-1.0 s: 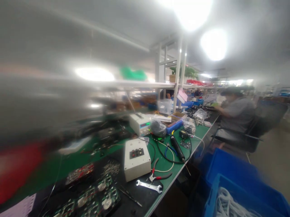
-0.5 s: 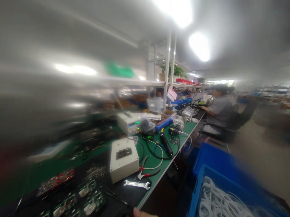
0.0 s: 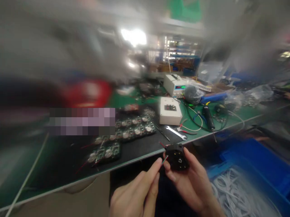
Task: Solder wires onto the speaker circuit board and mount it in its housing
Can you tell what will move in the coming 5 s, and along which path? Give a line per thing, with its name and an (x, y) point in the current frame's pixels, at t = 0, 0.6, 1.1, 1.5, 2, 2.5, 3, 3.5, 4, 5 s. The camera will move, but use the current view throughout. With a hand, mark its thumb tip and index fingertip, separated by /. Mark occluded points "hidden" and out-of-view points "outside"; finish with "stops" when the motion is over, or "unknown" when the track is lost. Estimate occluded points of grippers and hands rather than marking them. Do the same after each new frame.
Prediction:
speaker circuit board in black housing: (177, 158) (172, 159) (170, 159) (164, 161) (158, 174) (153, 182) (154, 177) (152, 177) (155, 183) (152, 190)
white cable with red and green leads: (164, 161) (164, 162) (108, 205) (106, 202) (112, 192) (115, 189) (111, 191) (114, 191) (124, 191) (128, 207)
left hand: (156, 182)/(161, 163) (156, 181)/(160, 162) (153, 180)/(156, 165) (147, 184)/(152, 167) (146, 183)/(150, 181) (138, 190)/(147, 182) (140, 191)/(147, 183) (140, 190)/(146, 182) (137, 192)/(143, 183) (148, 209)/(145, 180)
right hand: (183, 147)/(170, 148) (178, 154)/(167, 150) (168, 163)/(169, 147) (160, 165)/(162, 150) (152, 180)/(155, 158) (143, 196)/(147, 166) (151, 191)/(150, 162) (149, 192)/(148, 165) (146, 195)/(147, 167) (148, 213)/(143, 174)

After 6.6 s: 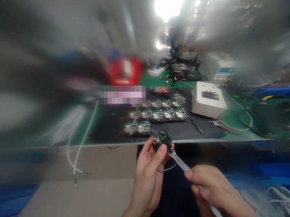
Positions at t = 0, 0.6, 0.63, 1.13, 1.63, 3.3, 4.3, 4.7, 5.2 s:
speaker circuit board in black housing: (163, 141) (160, 143) (161, 143) (169, 146) (169, 132) (158, 139) (158, 139) (167, 147) (160, 143)
white cable with red and green leads: (170, 168) (168, 173) (168, 176) (193, 200) (214, 199) (170, 184) (168, 182) (174, 199) (167, 184)
silver open-end wrench: (195, 180) (199, 169) (201, 163) hidden hidden (200, 197) (213, 196) (195, 142) (217, 193)
left hand: (164, 146)/(160, 137) (164, 148)/(156, 138) (164, 149)/(158, 140) (171, 157)/(173, 142) (177, 144)/(160, 121) (168, 147)/(158, 130) (167, 148)/(153, 131) (173, 158)/(168, 138) (168, 153)/(157, 136)
right hand: (198, 188)/(198, 190) (199, 172)/(204, 174) (200, 164)/(205, 164) (172, 159)/(168, 166) unknown

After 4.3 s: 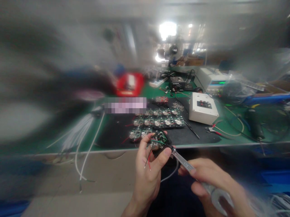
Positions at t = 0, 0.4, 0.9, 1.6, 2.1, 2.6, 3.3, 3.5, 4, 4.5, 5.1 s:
speaker circuit board in black housing: (160, 142) (168, 148) (162, 145) (163, 147) (167, 152) (160, 149) (165, 158) (166, 160) (163, 146) (163, 141) (168, 138)
white cable with red and green leads: (169, 177) (174, 190) (168, 179) (168, 182) (172, 193) (166, 180) (165, 184) (165, 184) (164, 187) (152, 172) (143, 160)
silver open-end wrench: (201, 179) (191, 144) (204, 177) (202, 169) (197, 150) (202, 188) (208, 184) (210, 185) (205, 175) (217, 135) (202, 128)
left hand: (167, 149)/(155, 135) (172, 156)/(168, 141) (168, 152)/(159, 139) (170, 153)/(159, 139) (173, 161)/(168, 144) (170, 155)/(156, 141) (177, 170)/(157, 144) (179, 175)/(159, 146) (167, 148)/(166, 142) (164, 146)/(158, 132) (166, 144)/(159, 133)
right hand: (192, 187)/(191, 176) (199, 134)/(193, 138) (198, 184)/(195, 171) (194, 173)/(191, 164) (206, 143)/(195, 149) (194, 196)/(192, 177) (215, 199)/(199, 181) (221, 195)/(205, 179) (203, 179)/(197, 173) (215, 135)/(217, 135) (202, 137)/(204, 133)

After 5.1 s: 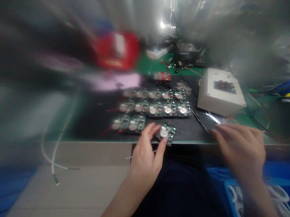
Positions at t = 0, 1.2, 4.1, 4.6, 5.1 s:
white cable with red and green leads: (130, 157) (150, 151) stops
thin silver solder wire: hidden (124, 139) hidden (104, 152) (118, 149)
left hand: (163, 139)/(155, 123) (126, 148)/(124, 148) unknown
right hand: (214, 134)/(217, 128) (197, 139)/(196, 129) unknown

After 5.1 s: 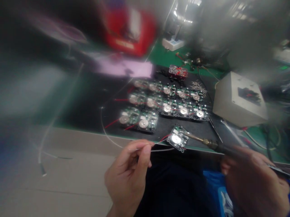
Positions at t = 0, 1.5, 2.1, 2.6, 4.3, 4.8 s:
thin silver solder wire: (127, 148) (131, 146) (129, 148) (132, 152) (124, 133) (124, 133)
black-handled soldering iron: (229, 151) (224, 154) (228, 154) (225, 157) (216, 137) (205, 133)
left hand: (146, 145)/(148, 145) (148, 144)/(149, 144) (145, 145)/(148, 146) (149, 149)/(152, 151) (130, 152)/(115, 143) (164, 153)/(173, 147)
right hand: (254, 160)/(239, 142) (232, 157)/(221, 146) (251, 163)/(241, 154) (226, 158)/(227, 153) (194, 159)/(209, 146) (185, 152)/(197, 139)

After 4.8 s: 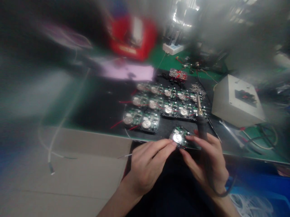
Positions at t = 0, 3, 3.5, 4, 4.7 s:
white cable with red and green leads: (129, 156) (129, 156) (129, 156) (129, 156) (169, 149)
black-handled soldering iron: (203, 133) hidden (238, 163) (222, 144) (204, 136)
left hand: (165, 152)/(174, 146) (166, 145)/(175, 141) (166, 146)/(175, 141) (166, 145)/(175, 140) (166, 141)/(171, 137)

